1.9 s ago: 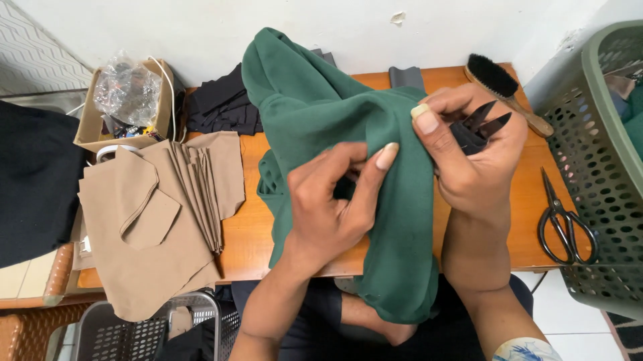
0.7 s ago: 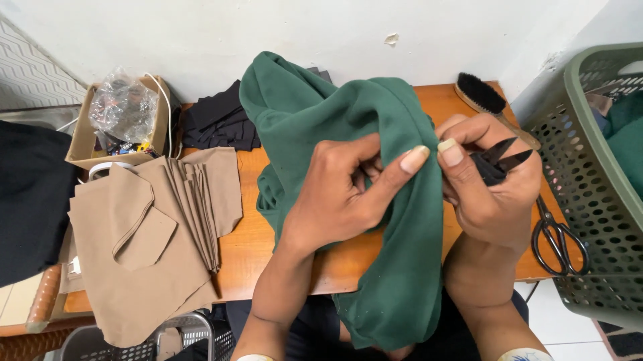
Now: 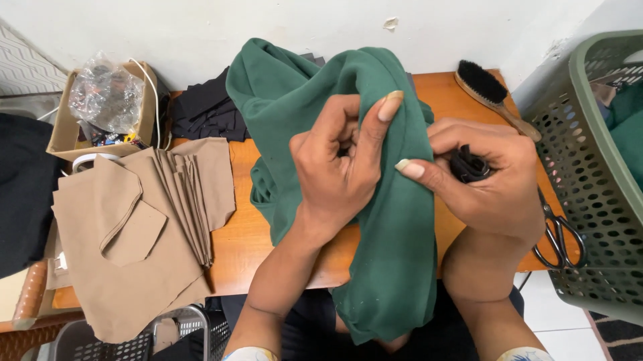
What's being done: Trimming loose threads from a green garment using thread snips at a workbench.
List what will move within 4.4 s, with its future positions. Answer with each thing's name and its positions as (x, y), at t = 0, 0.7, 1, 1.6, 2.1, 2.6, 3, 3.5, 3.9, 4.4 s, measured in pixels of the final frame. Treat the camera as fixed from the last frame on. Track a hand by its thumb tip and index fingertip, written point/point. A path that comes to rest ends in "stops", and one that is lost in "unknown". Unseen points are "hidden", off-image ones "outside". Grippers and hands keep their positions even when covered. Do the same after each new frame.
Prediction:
green garment: (382, 170) (365, 168) (362, 169) (354, 173) (373, 171) (391, 143) (379, 153) (373, 150) (361, 155) (362, 159)
black thread snips: (468, 165) (471, 153) (463, 162) (530, 121) (478, 162) (536, 107) (511, 165) (464, 157) (445, 156) (513, 143)
left hand: (391, 106)/(367, 136) (371, 100)/(356, 132) (356, 95)/(349, 126) (339, 85)/(334, 119) (397, 121)/(334, 159) (404, 158)/(357, 168) (362, 99)/(349, 121) (350, 87)/(348, 109) (313, 97)/(325, 108) (346, 67)/(318, 62)
right hand: (405, 158)/(425, 167) (418, 141)/(433, 171) (407, 177)/(423, 166) (449, 118)/(515, 48) (427, 135)/(439, 143) (486, 86)/(481, 105) (415, 184)/(441, 161) (391, 158)/(412, 147) (375, 186)/(393, 168) (444, 138)/(456, 136)

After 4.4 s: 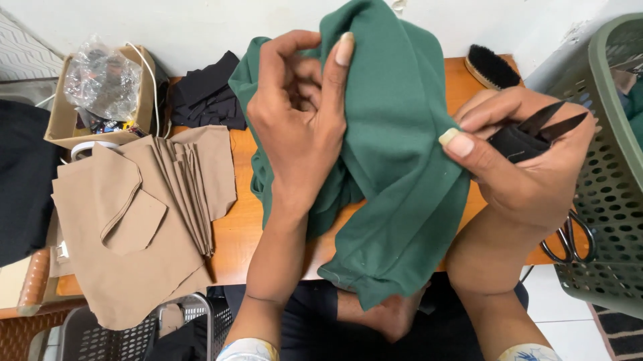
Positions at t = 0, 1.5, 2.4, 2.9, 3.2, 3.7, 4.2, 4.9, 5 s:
green garment: (367, 150) (382, 150) (393, 126) (385, 146) (372, 138) (351, 128) (339, 125) stops
black thread snips: (530, 134) (508, 148) (581, 112) (571, 107) (499, 177) (438, 172) (464, 181) (443, 171) (415, 172)
left hand: (351, 49)/(320, 44) (365, 86)/(364, 89) (401, 132)/(361, 161) (364, 85)/(352, 127) (337, 61)/(357, 89) (285, 39)/(314, 44) (240, 38)/(272, 42) (248, 49)/(270, 37) (245, 54)/(270, 40)
right hand: (455, 128)/(468, 126) (442, 143)/(455, 140) (525, 82)/(506, 106) (528, 66)/(531, 65) (413, 181)/(436, 167) (383, 234)/(400, 188) (408, 198)/(415, 192) (351, 209)/(384, 126) (337, 200)/(370, 129)

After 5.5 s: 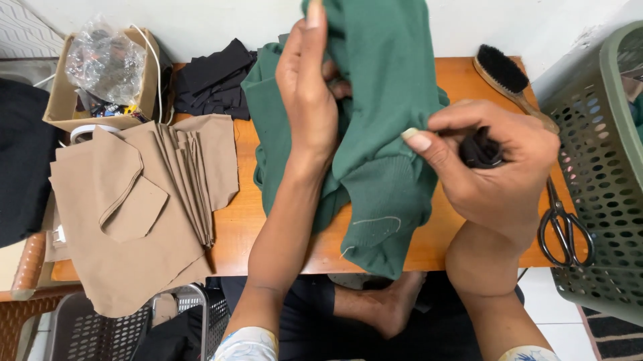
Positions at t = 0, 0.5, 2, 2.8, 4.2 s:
green garment: (362, 130) (386, 144) (372, 129) (372, 133) (356, 160)
black thread snips: (481, 150) (519, 158) (542, 216) (535, 136) (484, 257)
left hand: (333, 27)/(346, 40) (428, 70)/(399, 110) (372, 41)/(385, 67) (429, 146)/(423, 80) (351, 186)/(364, 187)
right hand: (419, 120)/(438, 128) (390, 200)/(473, 86) (447, 239)/(467, 184) (480, 101)/(482, 115) (396, 243)/(433, 211)

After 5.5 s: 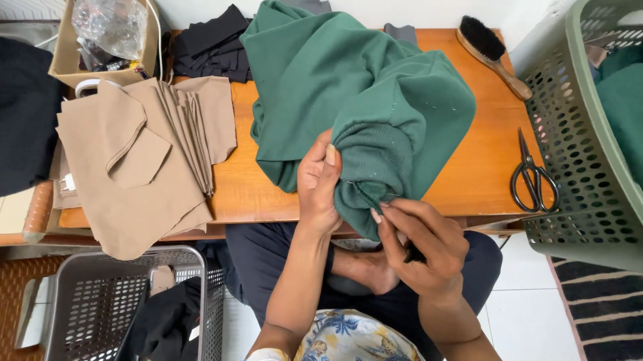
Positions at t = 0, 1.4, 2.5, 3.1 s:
green garment: (352, 110) (348, 104) (356, 62) (353, 45)
black thread snips: (413, 250) (449, 187) (460, 145) (435, 104)
left hand: (337, 149)/(351, 125) (386, 179)/(388, 166) (394, 131)/(385, 122) (379, 112)/(374, 106)
right hand: (387, 215)/(386, 210) (404, 185)/(406, 175) (422, 137)/(407, 117) (428, 112)/(405, 88)

